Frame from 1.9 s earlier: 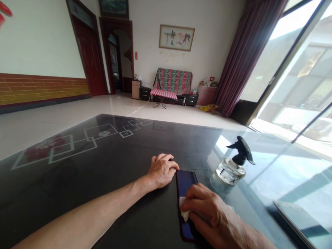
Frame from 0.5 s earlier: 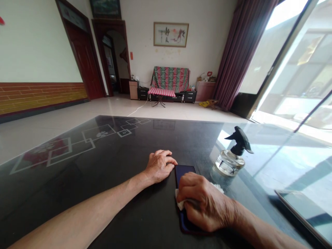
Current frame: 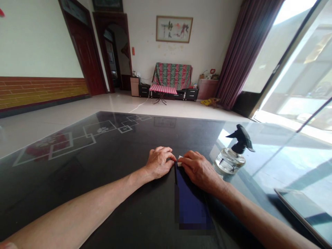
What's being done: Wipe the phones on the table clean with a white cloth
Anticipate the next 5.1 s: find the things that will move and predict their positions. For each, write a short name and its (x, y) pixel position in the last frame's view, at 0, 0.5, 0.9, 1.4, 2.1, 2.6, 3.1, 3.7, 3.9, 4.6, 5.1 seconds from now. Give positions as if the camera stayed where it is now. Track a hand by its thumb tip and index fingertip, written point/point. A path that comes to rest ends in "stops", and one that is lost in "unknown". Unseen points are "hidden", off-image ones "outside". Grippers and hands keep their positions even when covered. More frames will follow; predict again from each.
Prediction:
white cloth: (180, 161) (183, 192) (197, 172) (186, 166) (182, 168) (172, 166) (177, 169) (182, 173) (190, 177) (181, 171) (178, 169)
left hand: (172, 161)/(176, 163) (172, 161)/(176, 163) (172, 162)/(177, 164) (164, 164)/(172, 167) (162, 201)/(176, 169) (162, 196)/(171, 166) (163, 194)/(171, 168) (162, 196)/(176, 169) (162, 196)/(175, 170) (163, 196)/(173, 169) (164, 195)/(172, 170)
right hand: (184, 164)/(178, 164) (191, 188)/(183, 194) (198, 169)/(200, 178) (187, 165)/(187, 171) (185, 166)/(183, 170) (176, 168)/(171, 170) (179, 170)/(179, 178) (186, 175)/(183, 181) (194, 179)/(189, 185) (183, 172)/(182, 179) (181, 171)/(178, 174)

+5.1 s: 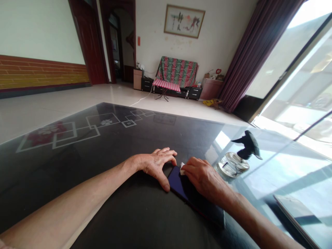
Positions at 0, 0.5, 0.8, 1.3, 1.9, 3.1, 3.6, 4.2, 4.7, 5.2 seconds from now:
dark blue smartphone: (195, 194) (194, 194) (191, 190) (184, 182) (185, 184) (181, 183) (182, 184) (180, 179) stops
white cloth: (183, 169) (210, 186) (187, 171) (181, 166) (198, 172) (200, 173) (206, 174) (203, 171) (207, 185) (201, 169)
left hand: (168, 193)/(175, 169) (166, 192)/(179, 168) (164, 193)/(175, 168) (160, 188)/(170, 165) (162, 193)/(170, 167) (159, 194)/(166, 167) (159, 194)/(166, 167) (162, 192)/(165, 166) stops
right hand: (186, 171)/(182, 173) (213, 189)/(205, 191) (191, 172)/(187, 177) (185, 167)/(180, 170) (201, 174)/(195, 177) (203, 175)/(202, 182) (210, 177)/(209, 185) (206, 174)/(206, 182) (211, 188)/(214, 200) (204, 171)/(204, 179)

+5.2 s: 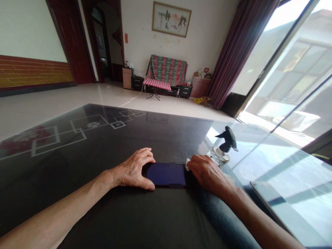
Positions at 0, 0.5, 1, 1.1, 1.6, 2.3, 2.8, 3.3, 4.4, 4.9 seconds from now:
white cloth: (188, 165) (194, 178) (194, 179) (194, 181) (191, 182) (193, 178) (189, 167) (201, 178) (185, 173) (191, 177)
right hand: (191, 166)/(191, 173) (197, 180)/(194, 188) (198, 184)/(195, 190) (197, 186)/(195, 192) (195, 188)/(191, 192) (199, 185)/(194, 189) (193, 173)/(189, 176) (205, 181)/(199, 183) (188, 179)/(187, 185) (198, 180)/(190, 185)

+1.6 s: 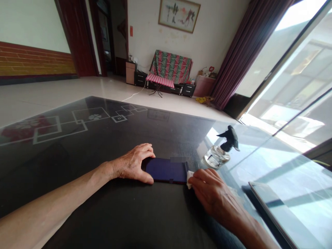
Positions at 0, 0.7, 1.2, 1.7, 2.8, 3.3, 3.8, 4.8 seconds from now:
white cloth: (190, 179) (192, 175) (189, 165) (200, 175) (184, 170) (190, 174) (197, 168) (193, 166)
right hand: (193, 185)/(190, 189) (198, 182)/(192, 186) (193, 170)/(188, 173) (204, 179)/(198, 181) (187, 175)/(185, 181) (197, 178)/(189, 182) (204, 171)/(196, 174) (198, 169)/(193, 173)

